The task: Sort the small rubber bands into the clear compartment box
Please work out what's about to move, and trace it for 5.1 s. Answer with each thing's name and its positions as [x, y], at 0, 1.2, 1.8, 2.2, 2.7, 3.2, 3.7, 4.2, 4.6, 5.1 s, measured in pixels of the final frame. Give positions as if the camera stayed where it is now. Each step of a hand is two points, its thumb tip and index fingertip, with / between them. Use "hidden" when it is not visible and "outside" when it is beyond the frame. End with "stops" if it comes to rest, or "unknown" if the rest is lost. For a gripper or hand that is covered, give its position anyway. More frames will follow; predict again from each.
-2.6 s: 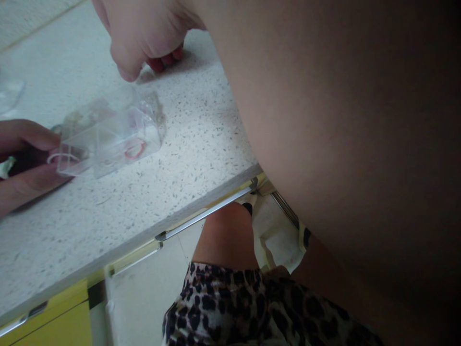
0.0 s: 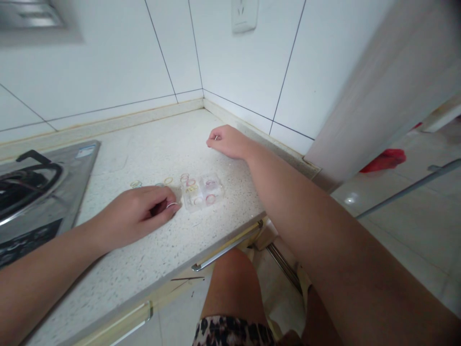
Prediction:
right hand: [208, 143]/[210, 146] [209, 144]/[211, 147] [209, 145]/[211, 147] [209, 146]/[211, 148] [208, 147]/[210, 149] [208, 149]/[211, 152] stops

